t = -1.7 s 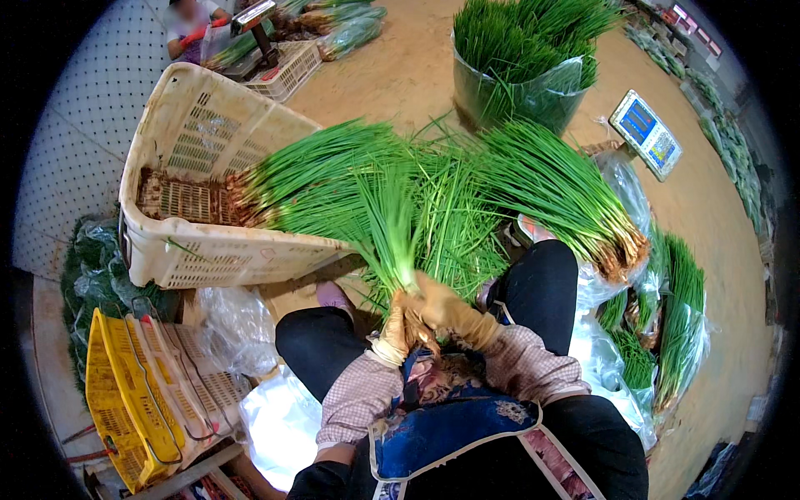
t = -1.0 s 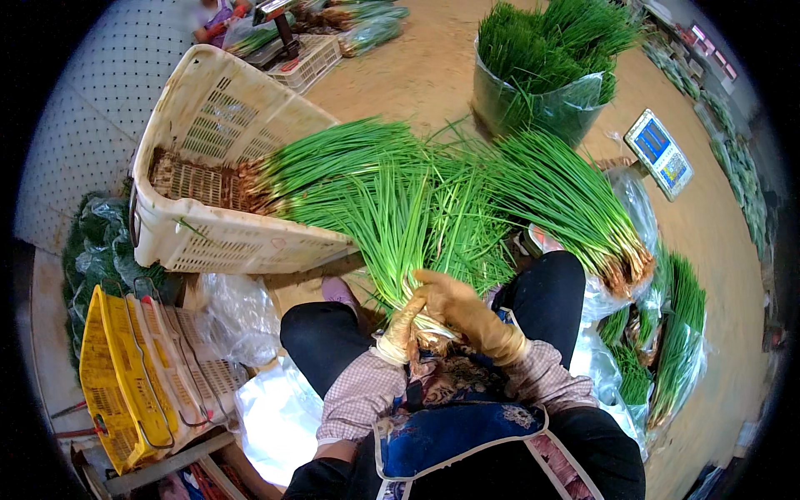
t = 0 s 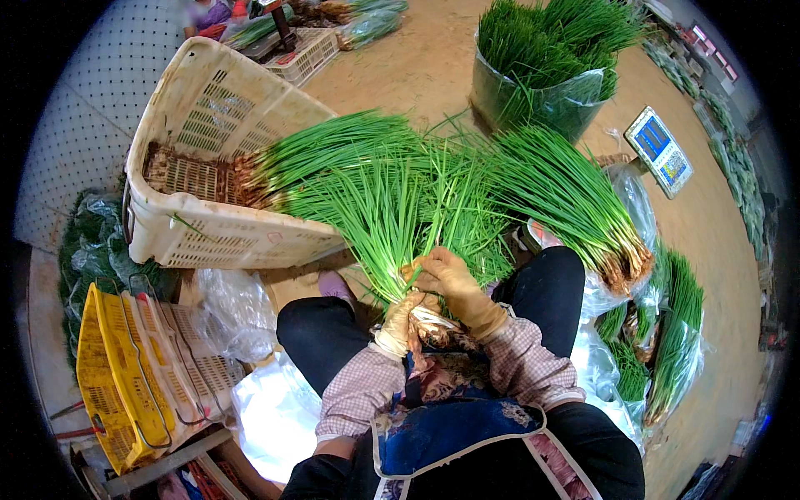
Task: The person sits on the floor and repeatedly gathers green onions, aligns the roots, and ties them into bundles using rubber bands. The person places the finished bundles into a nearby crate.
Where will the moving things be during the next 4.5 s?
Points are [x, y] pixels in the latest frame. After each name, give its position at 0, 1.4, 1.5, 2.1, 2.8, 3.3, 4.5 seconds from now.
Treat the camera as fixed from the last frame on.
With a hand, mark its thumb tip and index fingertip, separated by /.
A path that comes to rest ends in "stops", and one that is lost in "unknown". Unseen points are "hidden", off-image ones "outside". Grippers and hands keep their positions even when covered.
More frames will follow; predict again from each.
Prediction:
bunch of green onions: [388, 247] [388, 241] [389, 241] [382, 243] [380, 236] [436, 210] [477, 211]
left hand: [419, 292]/[424, 294] [420, 292]/[425, 294] [418, 291]/[424, 294] [408, 295]/[424, 285] [412, 299]/[425, 288] [466, 299]/[454, 260] [446, 190]/[448, 179]
right hand: [423, 256]/[424, 262] [412, 257]/[419, 258] [413, 256]/[422, 256] [471, 231]/[479, 229] [442, 271]/[445, 254] [434, 268]/[428, 259] [481, 283]/[455, 272]

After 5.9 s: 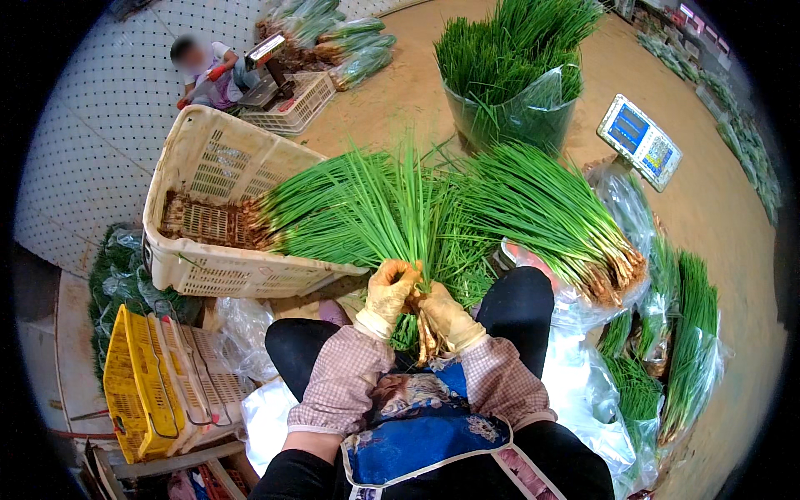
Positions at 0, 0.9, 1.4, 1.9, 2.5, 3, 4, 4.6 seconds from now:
bunch of green onions: [405, 237] [410, 246] [392, 243] [388, 239] [350, 227] [558, 185] [516, 185] hidden
left hand: [413, 268]/[410, 275] [324, 269]/[332, 264] [413, 286]/[415, 263] [424, 280]/[421, 279] [371, 262]/[371, 263] [330, 274]/[332, 276] [387, 304]/[380, 303] [393, 311]/[390, 311]
right hand: [409, 295]/[405, 290] [414, 297]/[403, 285] [412, 303]/[403, 291] [410, 301]/[404, 288] [393, 285]/[391, 272] [588, 239]/[594, 226] [509, 207]/[500, 164] [389, 260]/[364, 234]

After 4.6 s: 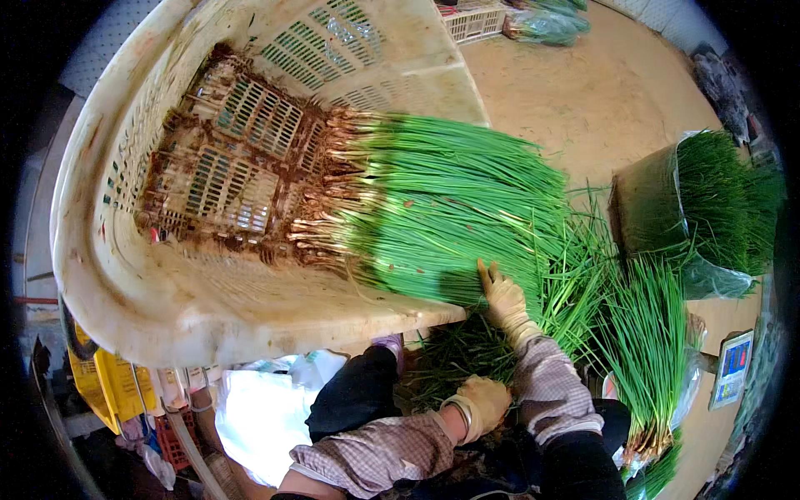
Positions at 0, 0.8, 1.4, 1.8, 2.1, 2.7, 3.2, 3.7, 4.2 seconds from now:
bunch of green onions: [431, 256] [485, 265] [498, 264] [534, 272] [602, 320] [509, 306] [532, 317] [553, 313] [526, 357]
left hand: [494, 413]/[489, 407] [503, 418]/[506, 405] [514, 424]/[510, 415] [497, 433]/[495, 420] [546, 394]/[542, 364] [502, 369]/[512, 371] [497, 396]/[508, 371] [506, 367]/[499, 331] [504, 429]/[515, 415]
right hand: [493, 306]/[485, 260] [581, 274]/[578, 237] [414, 240]/[409, 219] [454, 250]/[454, 231] [640, 263]/[650, 219] [531, 417]/[538, 389] [532, 399]/[520, 383] [534, 414]/[534, 387] [529, 433]/[527, 420]

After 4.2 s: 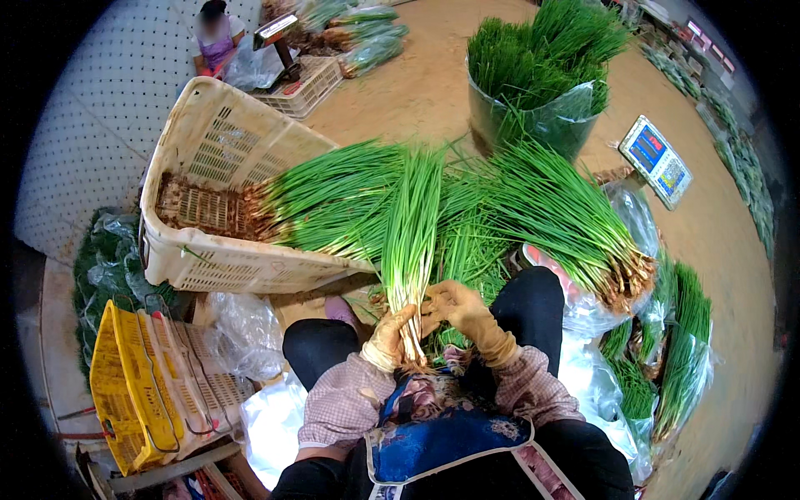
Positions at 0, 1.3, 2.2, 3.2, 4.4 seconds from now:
bunch of green onions: [408, 256] [387, 264] [397, 261] [400, 267] [405, 259]
left hand: [409, 306]/[423, 299] [395, 313]/[409, 303] [408, 323]/[420, 313] [403, 317]/[422, 308] [415, 316]/[414, 304]
right hand: [433, 299]/[430, 294] [416, 271]/[415, 276] [422, 256]/[431, 263] [415, 272]/[414, 277] [405, 297]/[415, 281]

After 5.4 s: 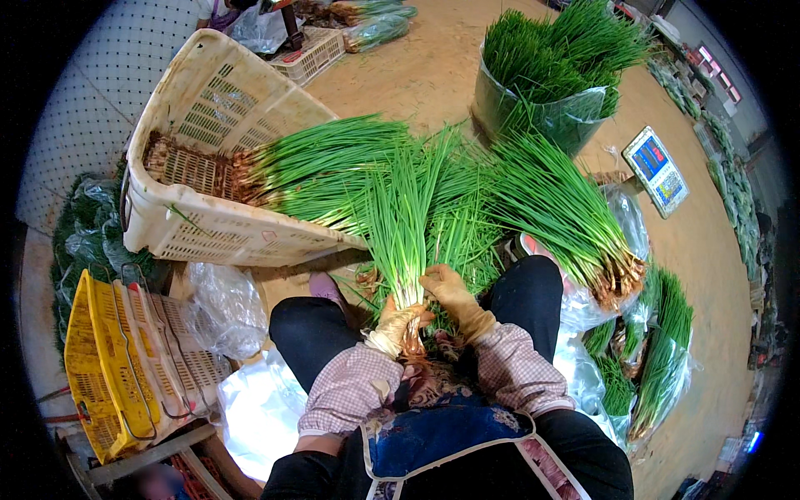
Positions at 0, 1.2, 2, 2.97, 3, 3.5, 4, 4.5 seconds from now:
bunch of green onions: [402, 244] [398, 239] [399, 241] [397, 245] [398, 245] [399, 236] [436, 226] [438, 214]
left hand: [422, 308]/[413, 286] [411, 298]/[409, 283] [409, 296]/[421, 288] [414, 303]/[411, 286] [414, 304]/[412, 286] [412, 298]/[408, 284] [436, 309]/[429, 275] [381, 277]/[387, 268]
right hand: [421, 277]/[424, 272] [457, 220]/[456, 226] [463, 218]/[460, 220] [431, 257]/[436, 259] [438, 249]/[442, 252] [434, 275]/[437, 269] [437, 264]/[423, 257] [442, 281]/[429, 267]

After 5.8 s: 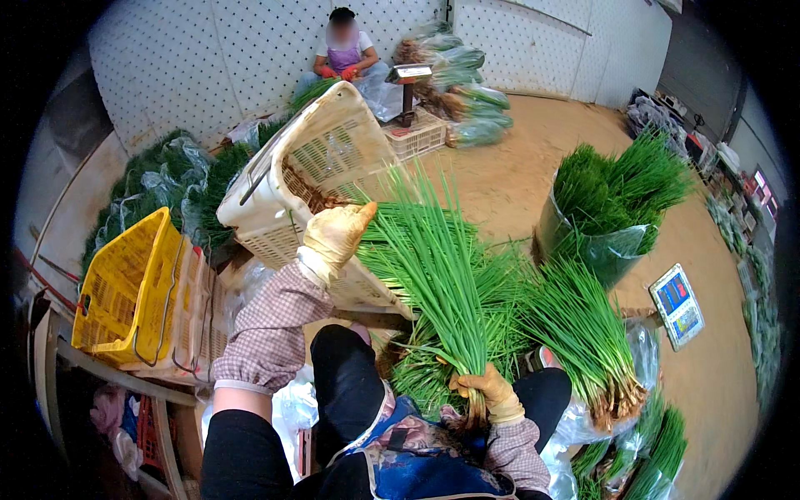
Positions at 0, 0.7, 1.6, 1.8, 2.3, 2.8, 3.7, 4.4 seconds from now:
bunch of green onions: [450, 300] [433, 297] [441, 306] [438, 306] [434, 309] [552, 285] [591, 338] hidden
cream plastic crate: [319, 194] [319, 194] [319, 194] [316, 202] [317, 200] [343, 197] [360, 197] [360, 197]
left hand: [360, 221]/[374, 207] [339, 193]/[355, 178] [328, 181]/[331, 173] [309, 163]/[313, 141] [320, 210]/[323, 204] [274, 189]/[281, 195] [378, 311]/[380, 291] [411, 350]/[404, 345]
right hand: [463, 378]/[455, 371] [460, 386]/[453, 383] [461, 384]/[455, 376] [461, 385]/[454, 376] [457, 387]/[451, 378] [574, 340]/[580, 311] [613, 369]/[644, 346] [439, 329]/[435, 333]

